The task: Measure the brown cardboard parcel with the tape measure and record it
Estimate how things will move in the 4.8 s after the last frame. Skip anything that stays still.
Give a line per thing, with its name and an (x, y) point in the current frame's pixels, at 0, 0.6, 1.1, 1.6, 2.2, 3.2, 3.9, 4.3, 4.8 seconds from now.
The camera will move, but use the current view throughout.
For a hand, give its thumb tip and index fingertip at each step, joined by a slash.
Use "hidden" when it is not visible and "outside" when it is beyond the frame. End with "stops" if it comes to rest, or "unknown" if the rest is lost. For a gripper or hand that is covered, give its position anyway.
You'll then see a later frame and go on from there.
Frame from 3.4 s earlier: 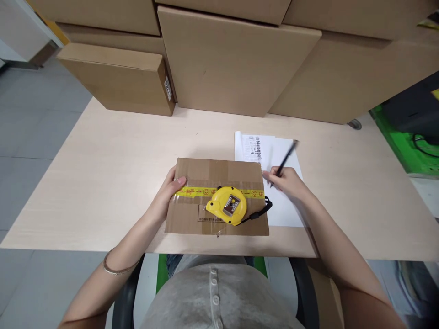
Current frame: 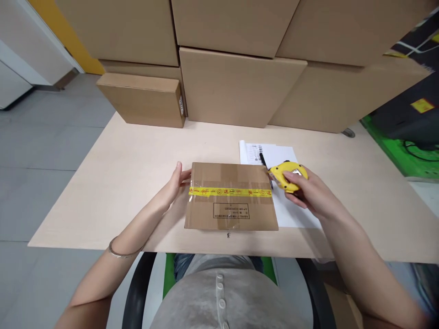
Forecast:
brown cardboard parcel with yellow tape: (230, 196) (237, 188) (234, 186) (234, 186) (234, 186) (234, 186) (231, 194) (237, 199) (238, 201)
yellow tape measure: (289, 176) (322, 228) (308, 193) (212, 174) (315, 182) (283, 175) (316, 166) (271, 146) (239, 154)
left hand: (180, 159)/(205, 169) (180, 197)/(188, 173) (167, 172)/(199, 162) (182, 171)/(195, 169) (191, 177)/(196, 171) (189, 179)/(196, 171) (182, 217)/(190, 191) (225, 258)/(234, 216) (204, 146)/(228, 152)
right hand: (282, 170)/(290, 174) (307, 229)/(317, 216) (285, 213)/(287, 178) (205, 186)/(191, 169) (303, 191)/(299, 173) (271, 189)/(268, 167) (300, 162)/(307, 161) (265, 140)/(268, 148) (226, 166)/(228, 150)

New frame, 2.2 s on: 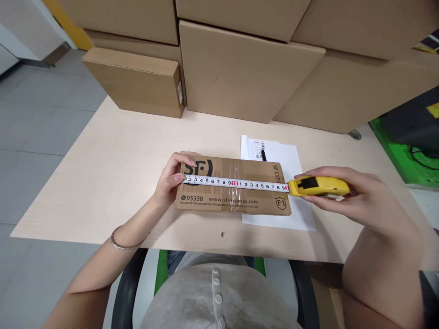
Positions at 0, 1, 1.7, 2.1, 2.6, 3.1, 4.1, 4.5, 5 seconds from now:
brown cardboard parcel with yellow tape: (233, 186) (233, 186) (227, 195) (234, 201) (235, 203) (235, 203) (235, 203) (235, 203) (219, 191)
yellow tape measure: (319, 187) (287, 178) (322, 169) (275, 144) (240, 151) (287, 159) (269, 163) (290, 133) (298, 149)
left hand: (185, 176)/(191, 168) (183, 177)/(190, 168) (174, 217)/(183, 191) (217, 263)/(230, 223) (201, 141)/(228, 149) (219, 159)/(229, 154) (202, 150)/(229, 153) (188, 223)/(210, 158) (165, 185)/(159, 158)
right hand: (305, 196)/(303, 177) (272, 195)/(271, 170) (306, 166)/(314, 165) (269, 139)/(271, 148) (224, 165)/(228, 148) (272, 173)/(275, 159) (258, 175)/(264, 162) (280, 131)/(282, 126) (297, 138)/(289, 149)

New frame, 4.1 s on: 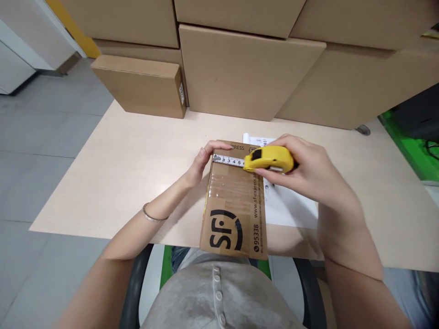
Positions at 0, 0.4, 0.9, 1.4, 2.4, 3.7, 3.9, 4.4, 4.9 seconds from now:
brown cardboard parcel with yellow tape: (235, 197) (235, 197) (219, 188) (221, 194) (225, 198) stops
yellow tape measure: (270, 160) (291, 130) (301, 146) (285, 192) (243, 195) stops
black pen: (270, 174) (270, 174) (270, 174) (270, 174) (269, 162) (306, 177) stops
left hand: (202, 147)/(229, 150) (187, 215)/(208, 154) (167, 181)/(161, 156) (186, 175)/(193, 185) unknown
right hand: (257, 170)/(263, 158) (277, 126)/(280, 121) (296, 133)/(289, 144) (284, 175)/(273, 182) (266, 173)/(277, 183) (268, 179)/(279, 185) stops

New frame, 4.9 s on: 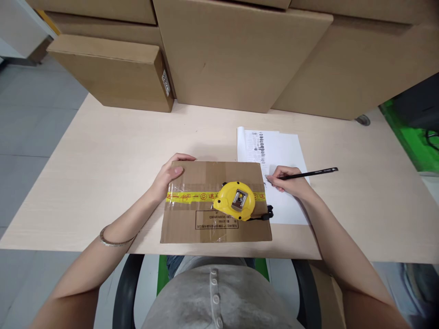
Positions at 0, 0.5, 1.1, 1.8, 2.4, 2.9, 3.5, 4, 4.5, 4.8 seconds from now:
yellow tape measure: (235, 200) (235, 200) (235, 200) (235, 200) (235, 200) (211, 205) (176, 194) (274, 187) (289, 188) (291, 180)
black pen: (305, 175) (307, 175) (306, 174) (304, 171) (258, 169) stops
left hand: (184, 168)/(192, 162) (184, 168)/(192, 162) (185, 168)/(191, 162) (184, 168)/(192, 161) (173, 182)/(182, 175) (152, 172)/(185, 176) (155, 174)/(181, 170) (170, 192)/(185, 174) stops
right hand: (265, 178)/(277, 183) (266, 178)/(279, 183) (267, 177)/(279, 183) (266, 176)/(279, 182) (266, 169)/(268, 172) (205, 226)/(204, 193) (171, 206)/(132, 191) (268, 201)/(254, 178) (285, 199)/(274, 177) (285, 194)/(278, 175)

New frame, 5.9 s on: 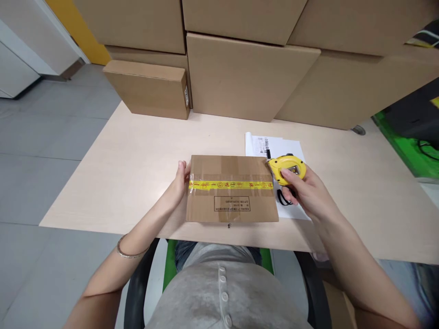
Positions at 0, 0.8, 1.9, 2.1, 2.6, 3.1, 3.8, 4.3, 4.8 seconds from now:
brown cardboard parcel with yellow tape: (231, 189) (242, 172) (243, 167) (243, 167) (243, 167) (239, 170) (241, 182) (241, 186) (240, 189)
yellow tape measure: (287, 169) (300, 159) (315, 165) (313, 165) (225, 162) (316, 156) (275, 134) (231, 145) (238, 146)
left hand: (180, 158)/(207, 163) (173, 144)/(206, 148) (196, 162)/(201, 153) (196, 162)/(201, 153) (188, 156)/(199, 154) (187, 188)/(195, 159) (220, 245)/(230, 183) unknown
right hand: (279, 167)/(283, 170) (279, 176)/(294, 145) (304, 173)/(302, 157) (305, 173)/(302, 158) (222, 174)/(223, 156) (302, 144)/(309, 151) (271, 122)/(272, 132) (224, 155)/(221, 141) (230, 155)/(225, 140)

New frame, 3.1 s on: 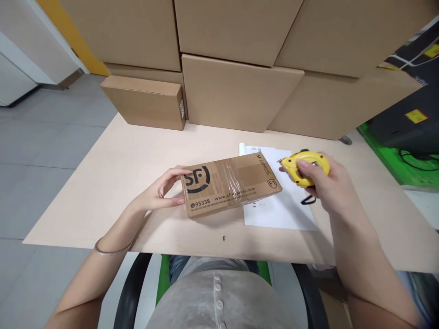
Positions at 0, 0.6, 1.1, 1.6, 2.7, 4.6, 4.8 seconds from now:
brown cardboard parcel with yellow tape: (232, 185) (234, 197) (234, 200) (233, 203) (241, 199) (226, 200) (225, 200)
yellow tape measure: (306, 168) (267, 147) (225, 158) (232, 159) (284, 166) (250, 196) (251, 196)
left hand: (182, 201)/(190, 172) (213, 262)/(223, 197) unknown
right hand: (291, 159)/(299, 164) (261, 138)/(264, 145) (217, 169)/(215, 155) (224, 169)/(219, 155) (273, 177)/(269, 160) (248, 187)/(249, 185) (286, 172)/(274, 165)

